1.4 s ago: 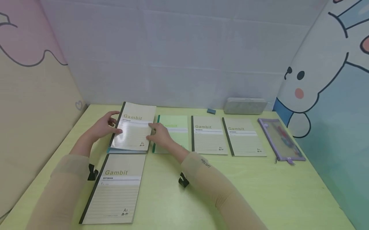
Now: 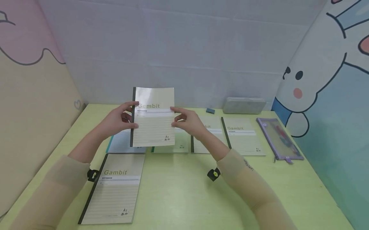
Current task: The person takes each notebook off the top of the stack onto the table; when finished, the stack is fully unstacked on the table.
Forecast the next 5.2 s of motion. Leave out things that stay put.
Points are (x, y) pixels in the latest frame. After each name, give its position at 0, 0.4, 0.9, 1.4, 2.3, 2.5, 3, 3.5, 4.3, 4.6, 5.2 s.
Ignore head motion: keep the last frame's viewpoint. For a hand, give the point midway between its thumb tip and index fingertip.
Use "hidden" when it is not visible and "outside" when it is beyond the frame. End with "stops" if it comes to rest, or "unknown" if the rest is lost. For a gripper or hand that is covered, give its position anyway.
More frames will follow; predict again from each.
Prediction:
beige Gambit notebook with black spine: (153, 117) (161, 127) (165, 147) (168, 170) (167, 185) stops
blue Gambit notebook with teal spine: (124, 140) (124, 140) (124, 140) (124, 140) (124, 140) (124, 140) (124, 140) (124, 140) (124, 140) (124, 140) (131, 133)
left hand: (137, 114) (143, 121) (149, 140) (153, 159) (153, 176) (153, 176) (147, 157) (136, 134) (120, 125) (119, 128) (117, 132)
right hand: (169, 116) (177, 126) (182, 141) (183, 165) (181, 179) (181, 179) (178, 163) (165, 142) (149, 138) (146, 137) (144, 141)

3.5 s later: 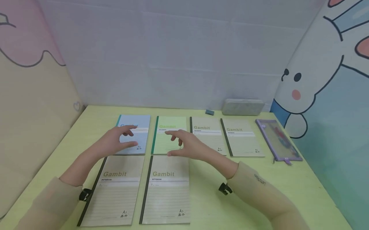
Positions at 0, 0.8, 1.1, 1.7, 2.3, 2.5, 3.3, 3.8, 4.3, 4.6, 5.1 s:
blue Gambit notebook with teal spine: (131, 134) (131, 134) (131, 134) (130, 134) (131, 133) (133, 132) (138, 122) (148, 116) (163, 113) (173, 115) (192, 129)
left hand: (136, 136) (120, 127) (118, 129) (117, 133) (118, 132) (118, 130) (122, 118) (132, 113) (144, 108) (153, 111) (172, 121)
right hand: (165, 143) (149, 139) (146, 139) (144, 142) (143, 140) (145, 137) (151, 123) (162, 116) (176, 113) (187, 115) (206, 125)

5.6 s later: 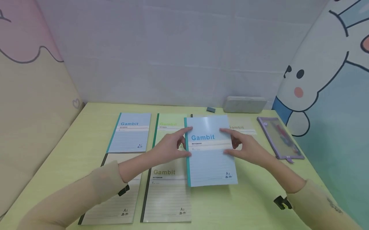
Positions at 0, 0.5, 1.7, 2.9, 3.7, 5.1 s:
blue Gambit notebook with teal spine: (210, 150) (213, 172) (218, 186) (212, 192) stops
left hand: (191, 140) (197, 162) (199, 171) (146, 123) (124, 121) (118, 132)
right hand: (221, 142) (225, 163) (226, 172) (184, 127) (154, 127) (143, 137)

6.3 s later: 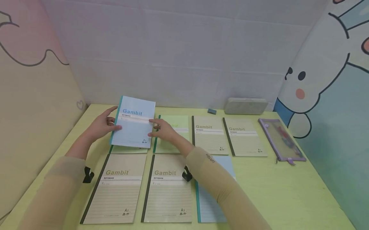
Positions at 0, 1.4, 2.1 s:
blue Gambit notebook with teal spine: (134, 122) (169, 109) (204, 117)
left hand: (119, 117) (150, 104) (183, 113)
right hand: (148, 127) (185, 106) (220, 113)

